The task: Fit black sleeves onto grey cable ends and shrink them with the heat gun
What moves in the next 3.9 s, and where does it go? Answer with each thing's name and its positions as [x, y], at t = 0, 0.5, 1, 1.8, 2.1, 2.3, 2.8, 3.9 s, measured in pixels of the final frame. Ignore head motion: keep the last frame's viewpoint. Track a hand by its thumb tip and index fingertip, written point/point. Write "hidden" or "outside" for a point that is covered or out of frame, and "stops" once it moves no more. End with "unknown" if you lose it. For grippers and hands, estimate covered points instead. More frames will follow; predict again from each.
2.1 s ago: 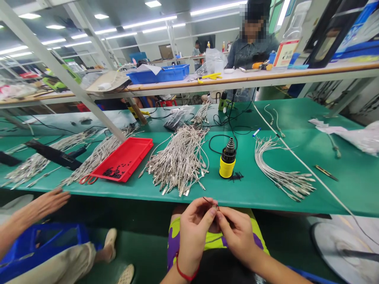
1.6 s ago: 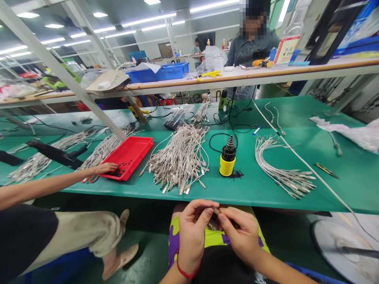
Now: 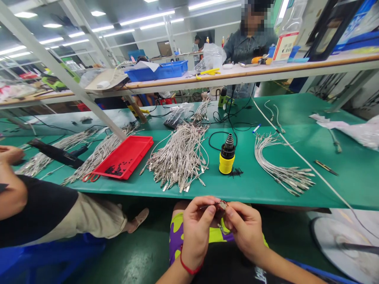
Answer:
grey cable: [221, 222] [221, 222] [221, 223] [236, 200] [238, 195] [234, 189] [229, 198] [227, 203]
left hand: [212, 207]/[211, 205] [212, 206]/[211, 204] [212, 205]/[211, 202] [229, 205]/[239, 206] [235, 218]/[236, 222] [225, 211]/[226, 217] [207, 171]/[205, 165] [215, 168]/[212, 168]
right hand: [227, 211]/[221, 212] [226, 211]/[220, 213] [225, 210]/[221, 212] [236, 190]/[232, 188] [247, 157]/[244, 157] [248, 143]/[246, 145] [226, 173]/[223, 173] [222, 175]/[219, 180]

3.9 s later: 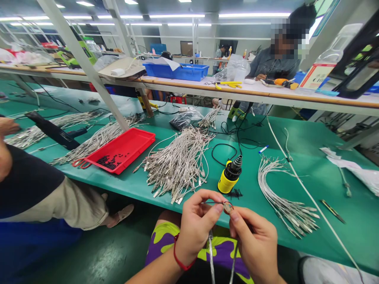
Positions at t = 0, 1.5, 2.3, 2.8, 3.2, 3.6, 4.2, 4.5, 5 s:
grey cable: [234, 262] [229, 205] [230, 206] [231, 206] [231, 206] [233, 206] [238, 205] [249, 235] [234, 256]
left hand: [224, 206]/[220, 204] [212, 211]/[214, 215] [212, 212]/[214, 215] [212, 212]/[214, 215] [212, 212]/[214, 215] [212, 212]/[214, 215] [215, 213]/[219, 213] [231, 218]/[236, 218] [238, 216]/[237, 209]
right hand: [230, 215]/[225, 218] [248, 162]/[245, 166] [249, 163]/[246, 167] [251, 164]/[249, 168] [253, 166]/[250, 169] [256, 167]/[253, 171] [265, 170]/[262, 172] [273, 181]/[273, 178] [237, 219]/[235, 213]

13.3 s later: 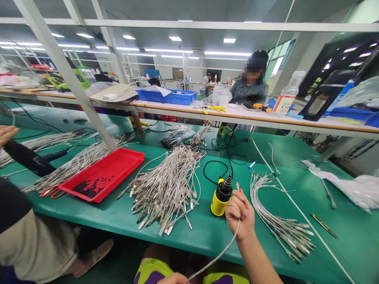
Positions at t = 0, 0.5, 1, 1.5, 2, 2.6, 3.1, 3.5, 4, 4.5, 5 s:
grey cable: [220, 255] [216, 252] outside outside outside outside outside outside outside outside outside
right hand: [239, 191]/[243, 202] [236, 188]/[239, 197] [231, 232]/[224, 247] outside outside outside outside outside outside outside outside

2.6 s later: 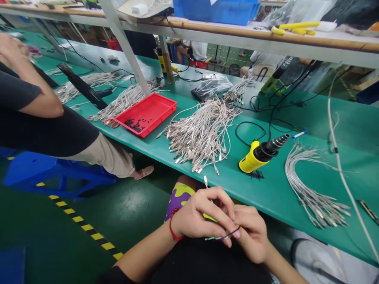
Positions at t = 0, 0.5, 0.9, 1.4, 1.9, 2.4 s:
grey cable: [222, 229] [221, 237] [219, 222] [223, 217] stops
left hand: [235, 246]/[240, 241] [230, 254]/[237, 248] [230, 234]/[232, 226] [226, 229]/[224, 213] [229, 223]/[224, 212] [228, 221]/[223, 210]
right hand: [231, 231]/[227, 241] [227, 232]/[222, 240] [228, 222]/[220, 236] [228, 220]/[222, 238] [231, 218]/[231, 240] [228, 217]/[228, 240]

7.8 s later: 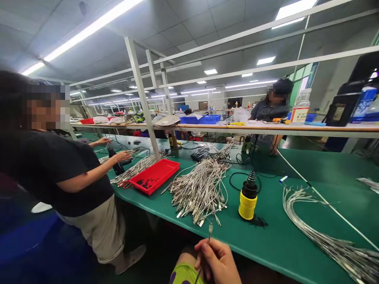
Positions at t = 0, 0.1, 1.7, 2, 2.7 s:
grey cable: [204, 256] [205, 279] outside [208, 267] [234, 225]
right hand: [205, 242]/[196, 251] [200, 263]/[194, 279] [256, 232]/[265, 235] [264, 249]/[269, 245] [254, 225]/[253, 225]

